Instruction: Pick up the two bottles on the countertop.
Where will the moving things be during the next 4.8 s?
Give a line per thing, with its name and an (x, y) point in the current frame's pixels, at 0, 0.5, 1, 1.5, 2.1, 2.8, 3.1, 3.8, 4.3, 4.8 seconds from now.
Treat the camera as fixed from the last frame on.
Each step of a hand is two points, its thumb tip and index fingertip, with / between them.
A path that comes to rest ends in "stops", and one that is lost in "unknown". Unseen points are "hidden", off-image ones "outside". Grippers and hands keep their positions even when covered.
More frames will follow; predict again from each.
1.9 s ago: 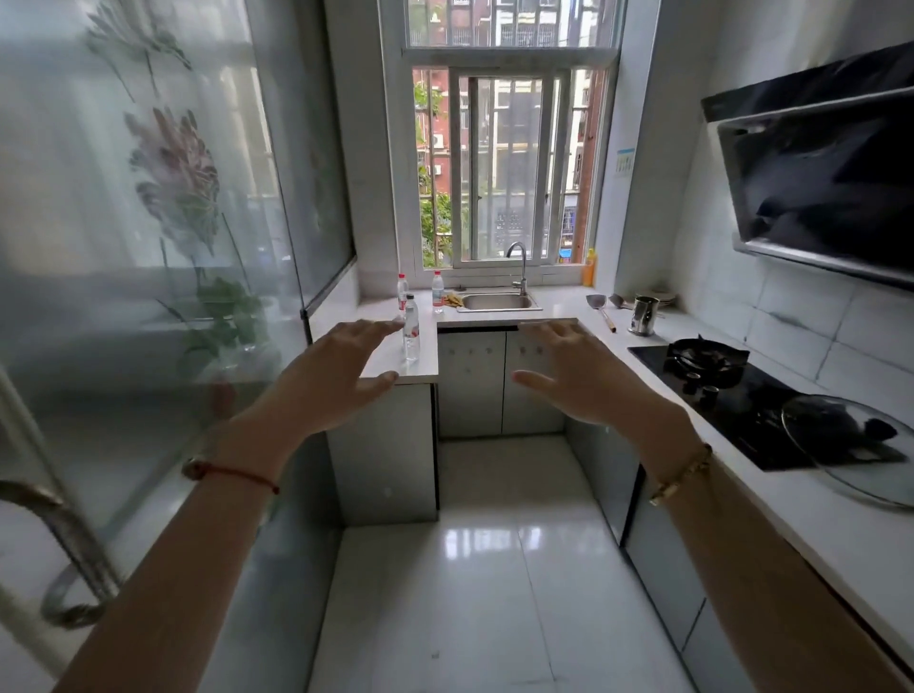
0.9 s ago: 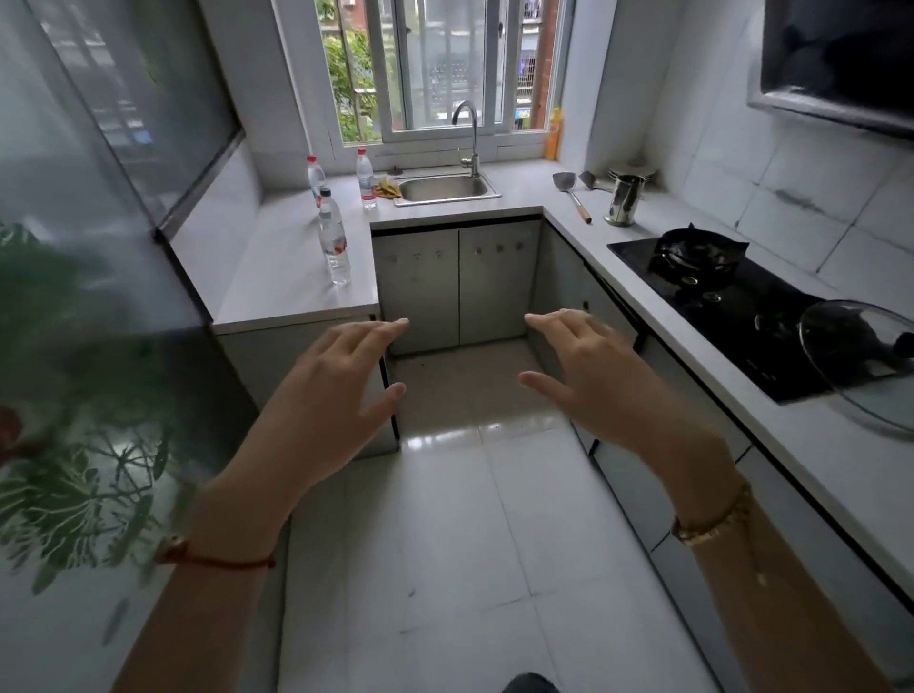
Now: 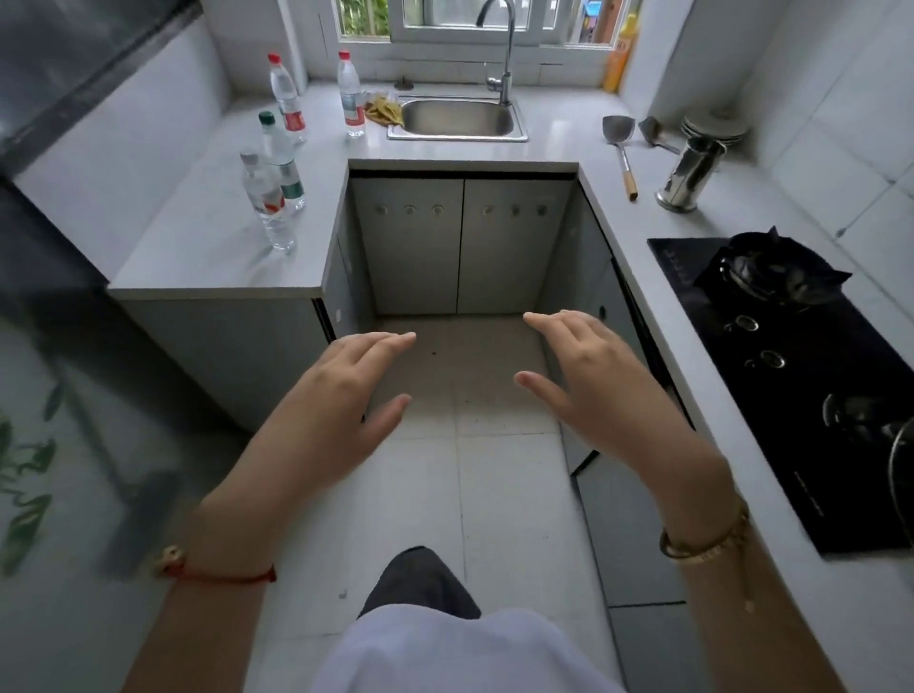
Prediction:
green-capped clear bottle with green label: (283, 163) (283, 163) (283, 163) (283, 163) (283, 163) (283, 163) (283, 163) (283, 163) (282, 154) (293, 146)
left hand: (406, 394)/(412, 328) (428, 278)/(432, 237) (415, 192)/(419, 166) (391, 178)/(390, 157) (358, 120)/(348, 103) (296, 128)/(280, 113) (267, 124)/(247, 105) (260, 161)/(253, 151) (260, 163)/(259, 153) (269, 154)/(268, 142)
right hand: (517, 371)/(528, 306) (505, 280)/(506, 245) (479, 191)/(480, 167) (449, 170)/(446, 152) (398, 109)/(386, 96) (332, 118)/(313, 109) (301, 108)/(280, 98) (271, 127)/(253, 121) (273, 127)/(264, 126) (282, 118)/(275, 120)

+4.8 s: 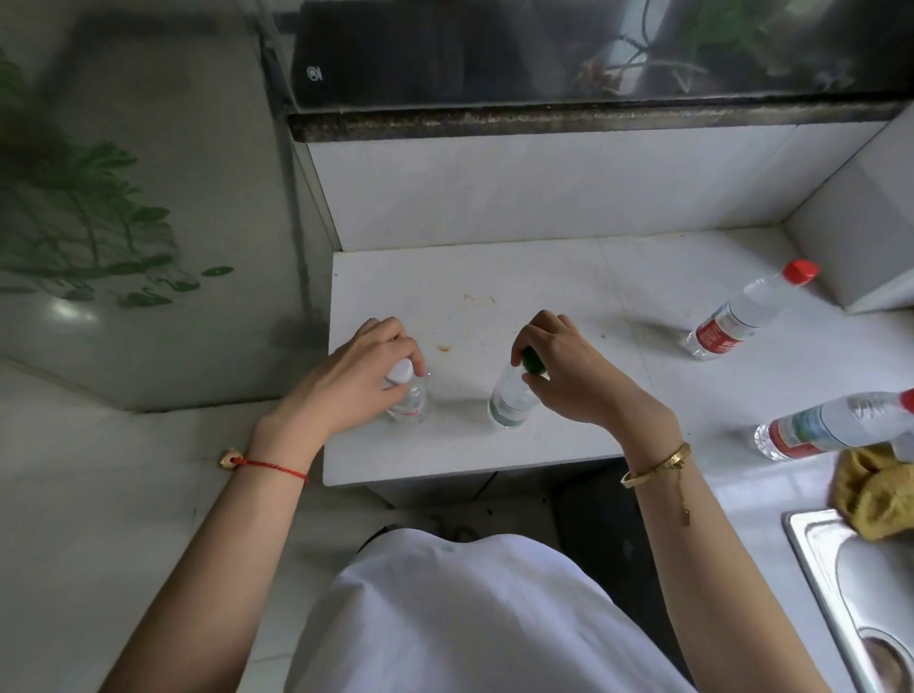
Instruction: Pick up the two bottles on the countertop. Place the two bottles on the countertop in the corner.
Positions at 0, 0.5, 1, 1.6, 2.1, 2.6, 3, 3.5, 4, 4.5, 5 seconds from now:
white-capped clear bottle with red and white label: (407, 394) (387, 455) (302, 545) outside outside outside outside outside hidden hidden hidden
green-capped clear bottle with green label: (516, 391) (483, 430) (392, 484) (154, 638) outside outside outside outside outside hidden hidden
left hand: (403, 383)/(420, 375) (376, 454)/(396, 439) (269, 567)/(284, 548) outside outside outside outside outside unknown
right hand: (527, 367)/(515, 357) (499, 408)/(474, 408) (391, 462)/(365, 475) (101, 641)/(66, 672) outside outside outside outside unknown

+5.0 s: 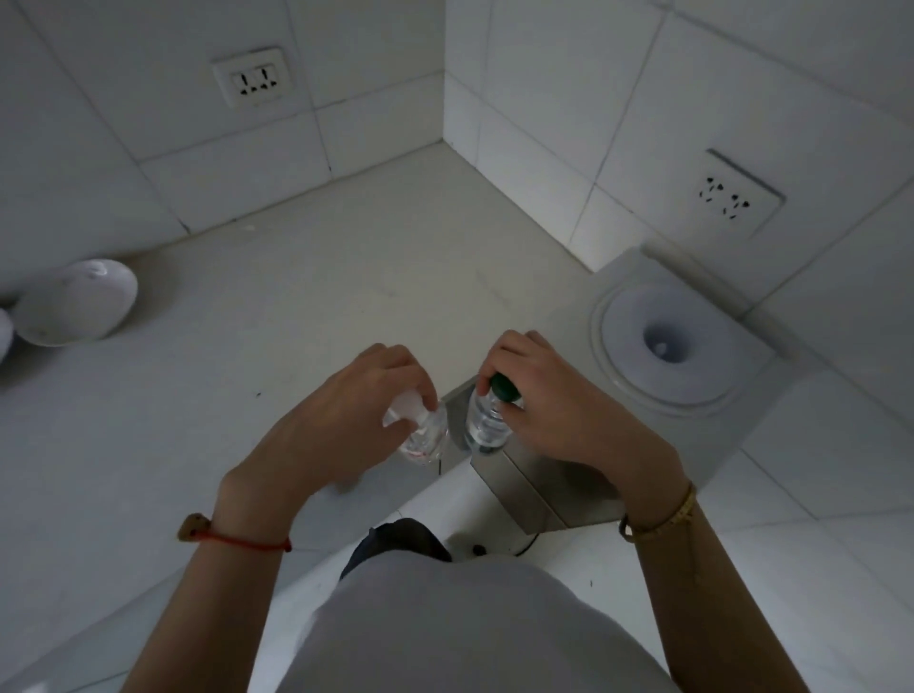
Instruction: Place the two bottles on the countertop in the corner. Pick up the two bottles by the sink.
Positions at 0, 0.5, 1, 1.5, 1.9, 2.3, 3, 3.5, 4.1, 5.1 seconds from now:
white-capped clear bottle with red and white label: (418, 427) (386, 355) (357, 279) (380, 175) (409, 125) (420, 117) stops
green-capped clear bottle with green label: (490, 417) (454, 349) (430, 283) (436, 180) (442, 125) (447, 118) (444, 123) (443, 113) stops
left hand: (415, 418)/(434, 406) (376, 328)/(392, 312) (348, 239)/(359, 222) (373, 127)/(385, 115) (406, 82)/(416, 70) (416, 75)/(425, 62) (414, 74)/(423, 59) (411, 67)/(412, 32) (383, 94)/(379, 48) (309, 241)/(289, 191)
right hand: (506, 399)/(486, 390) (457, 310)/(437, 301) (427, 224)/(409, 215) (436, 116)/(421, 106) (444, 66)/(430, 60) (448, 61)/(434, 57) (444, 66)/(432, 60) (441, 56)/(436, 28) (422, 79)/(418, 39) (375, 201)/(354, 163)

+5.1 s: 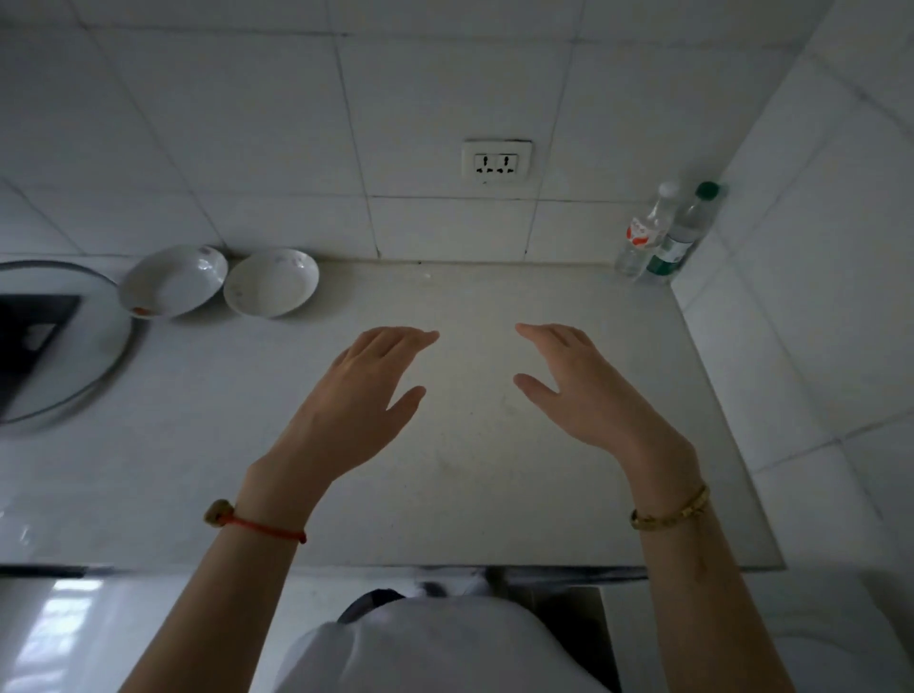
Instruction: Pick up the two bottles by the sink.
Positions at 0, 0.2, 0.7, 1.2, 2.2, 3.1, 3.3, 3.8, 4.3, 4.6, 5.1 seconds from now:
left hand: (423, 385)/(434, 327) (375, 418)/(378, 360) (162, 566)/(149, 498) outside outside outside unknown
right hand: (518, 370)/(521, 316) (467, 388)/(467, 332) (279, 486)/(264, 428) outside outside outside outside unknown

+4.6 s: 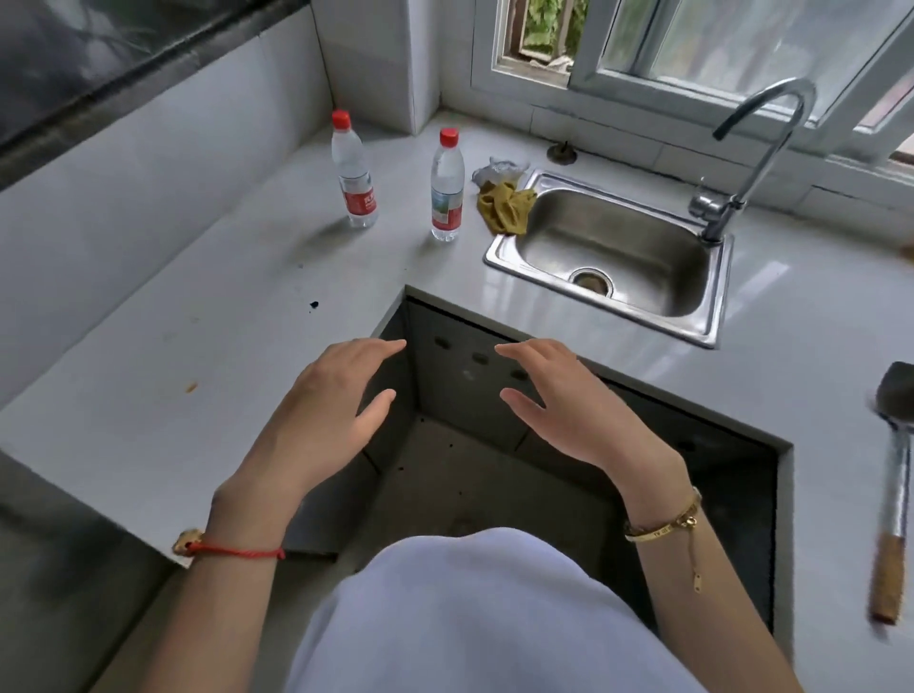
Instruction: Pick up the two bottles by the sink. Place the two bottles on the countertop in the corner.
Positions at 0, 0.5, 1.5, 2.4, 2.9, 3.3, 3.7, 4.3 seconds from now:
red-capped clear bottle with red and white label: (353, 171) (353, 171) (353, 171) (359, 180) (403, 200) (447, 225) (498, 247) (511, 320)
red-capped clear bottle with blue and red picture label: (447, 186) (447, 186) (447, 186) (446, 199) (472, 208) (518, 237) (558, 274) (567, 369)
left hand: (387, 390)/(402, 340) (415, 305)/(422, 264) (360, 121)/(367, 94) (351, 130)/(368, 125) (394, 145)/(414, 139) (446, 171)/(468, 163) (500, 205)/(524, 193) (520, 278)/(547, 282)
right hand: (502, 388)/(497, 341) (510, 297)/(500, 267) (448, 133)/(445, 108) (443, 146)/(441, 134) (475, 154)/(470, 138) (526, 186)/(522, 167) (570, 224)/(572, 208) (571, 316)/(592, 305)

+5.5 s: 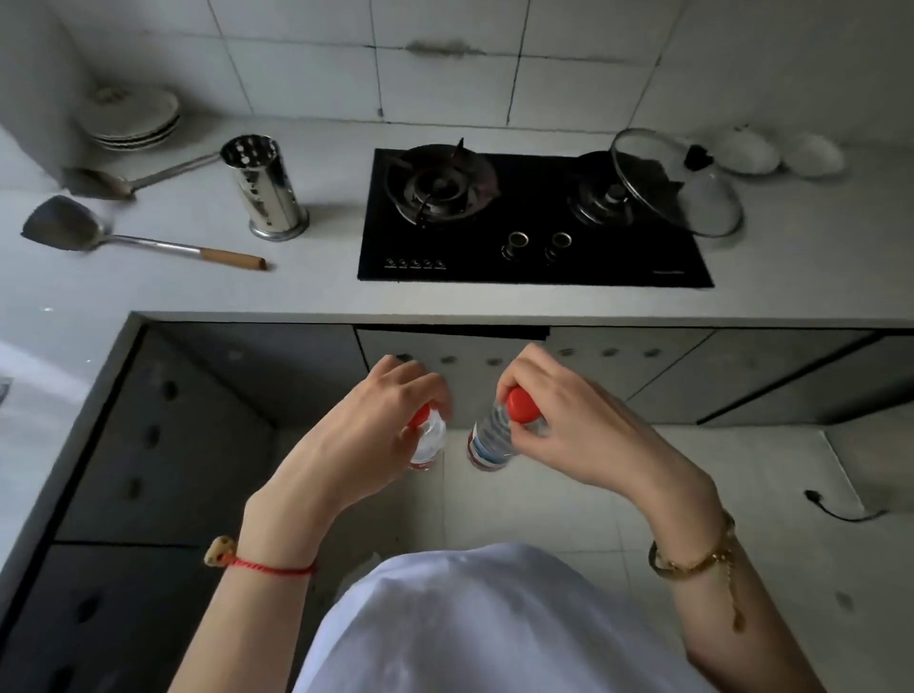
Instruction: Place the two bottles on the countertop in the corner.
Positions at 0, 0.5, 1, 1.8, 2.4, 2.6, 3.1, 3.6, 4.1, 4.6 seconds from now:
red-capped clear bottle with red and white label: (426, 437) (700, 435) (860, 413) outside outside outside outside outside outside outside
red-capped clear bottle with blue and red picture label: (498, 433) (766, 456) (912, 472) outside outside outside outside outside outside outside
left hand: (424, 415)/(455, 408) (701, 419)/(745, 424) (867, 397)/(913, 413) outside outside outside outside outside outside outside
right hand: (509, 423)/(507, 404) (788, 455)/(801, 434) outside outside outside outside outside outside outside outside

